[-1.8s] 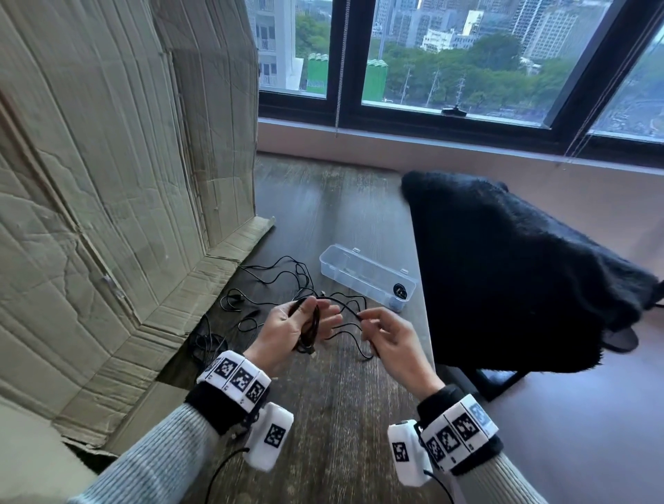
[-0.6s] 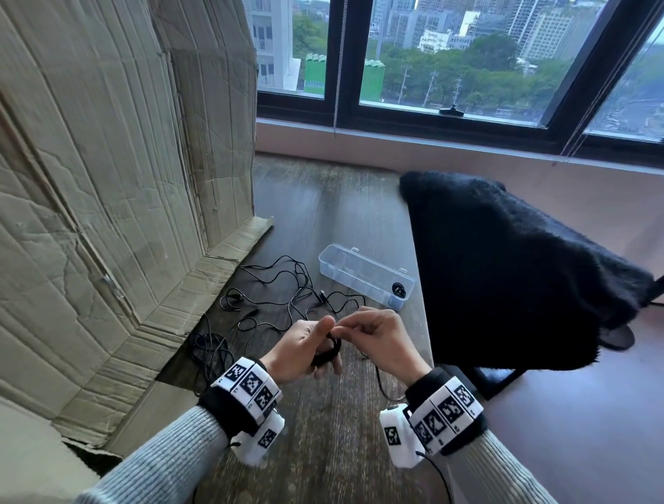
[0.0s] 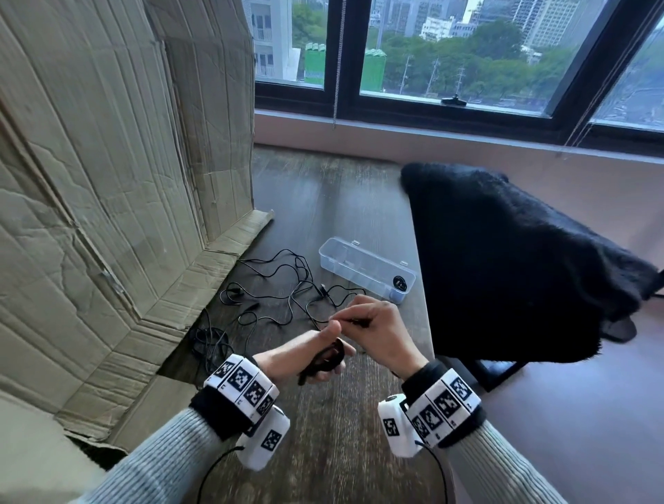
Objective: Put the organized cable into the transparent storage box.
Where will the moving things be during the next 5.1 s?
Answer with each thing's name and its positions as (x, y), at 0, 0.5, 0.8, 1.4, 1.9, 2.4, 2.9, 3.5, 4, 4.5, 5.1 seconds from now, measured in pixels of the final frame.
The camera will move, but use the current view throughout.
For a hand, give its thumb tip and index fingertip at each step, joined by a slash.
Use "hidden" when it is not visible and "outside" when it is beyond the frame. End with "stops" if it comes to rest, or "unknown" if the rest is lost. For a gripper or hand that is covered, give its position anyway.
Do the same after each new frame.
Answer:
black cable: (328, 357) (320, 337) (307, 314) (307, 315) (330, 351) (325, 362) (340, 334) (337, 340) (321, 311) (339, 337) (362, 373)
left hand: (336, 318)/(355, 351) (325, 301)/(339, 319) (330, 296)/(327, 304) (298, 275)/(313, 292) (321, 300)/(351, 357) (333, 313)/(347, 315) (345, 356)/(332, 310) (324, 331)/(325, 327) (333, 311)/(314, 319) (327, 362)/(324, 352) (366, 384)/(353, 389)
right hand: (331, 323)/(331, 318) (346, 322)/(349, 324) (340, 342)/(327, 332) (324, 358)/(314, 360) (329, 339)/(335, 335) (326, 342)/(320, 346) (345, 320)/(346, 325) (348, 332)/(347, 339) (342, 327)/(333, 320) (348, 358)/(348, 373) (341, 345)/(336, 347)

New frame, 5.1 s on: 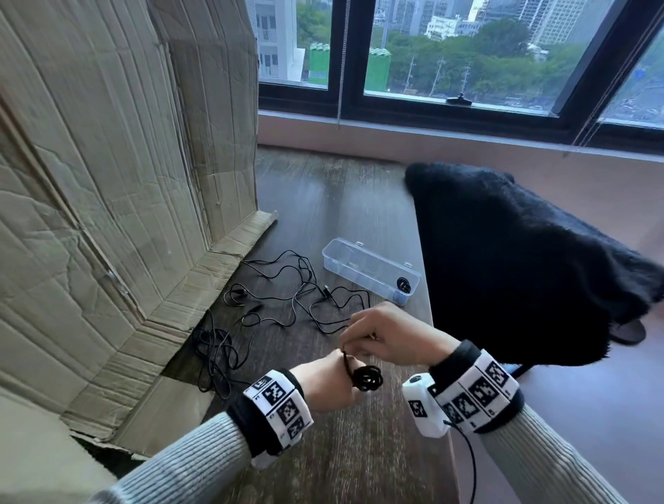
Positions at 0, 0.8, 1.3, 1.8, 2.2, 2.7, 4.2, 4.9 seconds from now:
black cable: (365, 376) (351, 308) (357, 312) (351, 306) (342, 293) (354, 299) (357, 317) (360, 325)
left hand: (369, 387)/(356, 392) (349, 316)/(348, 331) (358, 324)/(359, 314) (363, 317)/(357, 311) (349, 304)/(354, 310) (358, 312)/(360, 307) (359, 323)/(367, 312) (359, 322)/(370, 324)
right hand: (343, 348)/(338, 350) (364, 325)/(360, 326) (362, 332)/(358, 325) (358, 339)/(359, 318) (362, 319)/(353, 308) (365, 321)/(356, 310) (368, 330)/(365, 329) (360, 335)/(363, 344)

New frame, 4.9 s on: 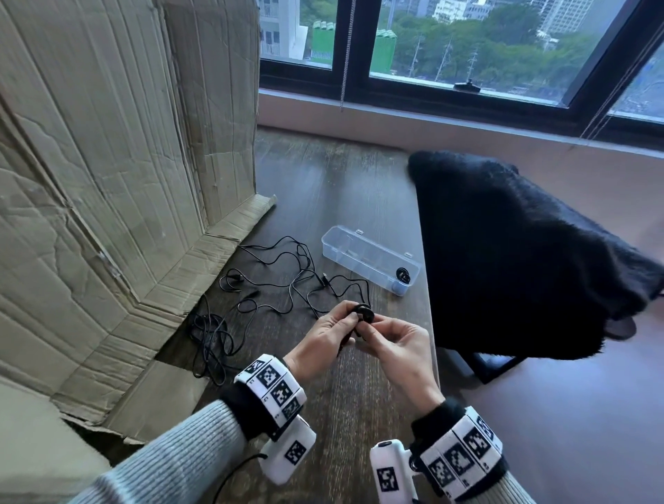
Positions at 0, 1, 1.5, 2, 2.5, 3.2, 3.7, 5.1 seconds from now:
black cable: (361, 317) (360, 330) (340, 333) (334, 318) (345, 305) (353, 306) (350, 299) (339, 299)
left hand: (359, 314)/(371, 316) (357, 328)/(367, 317) (338, 323)/(342, 316) (328, 310)/(340, 299) (331, 309)/(344, 293) (340, 294)/(353, 283) (341, 285)/(346, 276) (337, 302)/(341, 281)
right hand: (360, 326)/(363, 336) (365, 331)/(372, 323) (343, 331)/(342, 317) (334, 318)/(333, 304) (342, 313)/(341, 301) (349, 299)/(360, 297) (352, 296)/(352, 283) (345, 300)/(342, 285)

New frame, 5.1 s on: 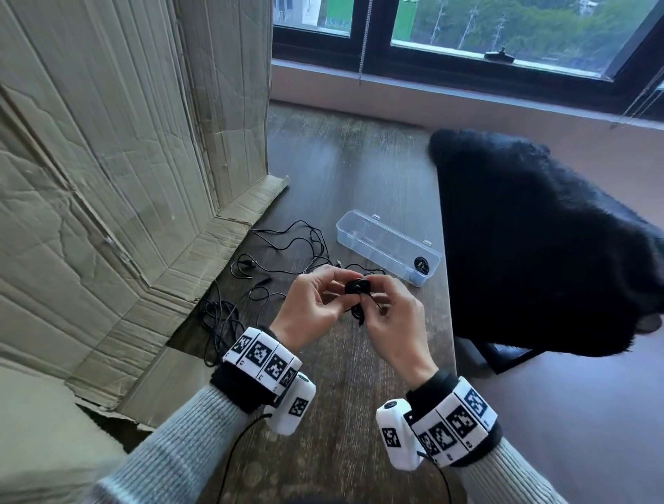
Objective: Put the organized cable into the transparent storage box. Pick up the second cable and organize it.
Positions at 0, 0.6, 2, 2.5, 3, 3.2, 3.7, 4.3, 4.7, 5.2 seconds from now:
black cable: (358, 296) (360, 305) (370, 305) (384, 311) (417, 252) (416, 240) (405, 249) (402, 254) (397, 254) (402, 259)
left hand: (356, 299)/(360, 278) (352, 306)/(357, 299) (361, 296)/(365, 268) (318, 341)/(325, 324) (269, 387)/(272, 372) (267, 387)/(271, 373) (268, 385)/(272, 373) (272, 377)/(276, 370) (271, 382)/(278, 370) (271, 386)/(280, 373)
right hand: (364, 297)/(361, 281) (361, 309)/(358, 292) (366, 286)/(374, 277) (388, 295)/(382, 295) (419, 241)/(423, 243) (421, 235)/(425, 240) (406, 247)/(408, 243) (413, 254)/(412, 254) (402, 258)/(407, 260) (329, 321)/(340, 286)

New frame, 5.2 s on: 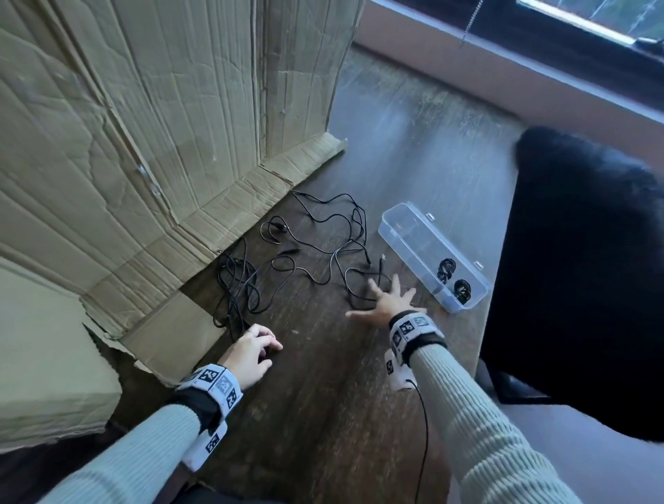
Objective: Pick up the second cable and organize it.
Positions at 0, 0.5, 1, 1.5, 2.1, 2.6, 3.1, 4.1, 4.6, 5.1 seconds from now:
black cable: (365, 283) (354, 333) (395, 379) (415, 350) (371, 401) (383, 440) outside (369, 443) (366, 398) (341, 405)
left hand: (270, 363)/(281, 353) (299, 366)/(305, 329) (371, 374)/(374, 322) (302, 325)/(302, 329) (323, 335)/(338, 330) (394, 386)/(401, 375) (403, 438)/(406, 346) (376, 391)/(387, 389) (358, 326)/(370, 341) (340, 306)/(352, 315)
right hand: (346, 315)/(368, 279) (369, 359)/(364, 353) (410, 375)/(403, 365) (499, 368)/(493, 357) (423, 401)/(405, 388) (433, 418)/(415, 414) (443, 427)/outside (385, 383)/(373, 385) (415, 373)/(402, 373) (346, 409)/(344, 417)

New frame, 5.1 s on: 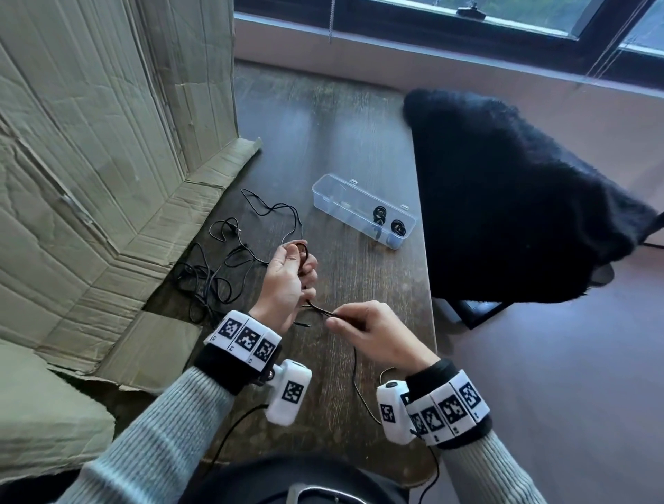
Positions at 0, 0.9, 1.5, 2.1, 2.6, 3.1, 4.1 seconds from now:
black cable: (320, 309) (328, 295) (322, 312) (339, 317) (312, 294) (334, 318) (307, 299)
left hand: (295, 245)/(307, 247) (318, 270)/(333, 279) (308, 258)/(321, 262) (359, 330)/(343, 338) (298, 265)/(320, 274) (334, 282)/(340, 335) (291, 252)/(305, 272)
right hand: (327, 320)/(329, 330) (353, 297)/(353, 299) (338, 323)/(340, 325) (348, 311)/(364, 320) (333, 331)/(322, 313) (338, 321)/(341, 320) (323, 342)/(325, 352)

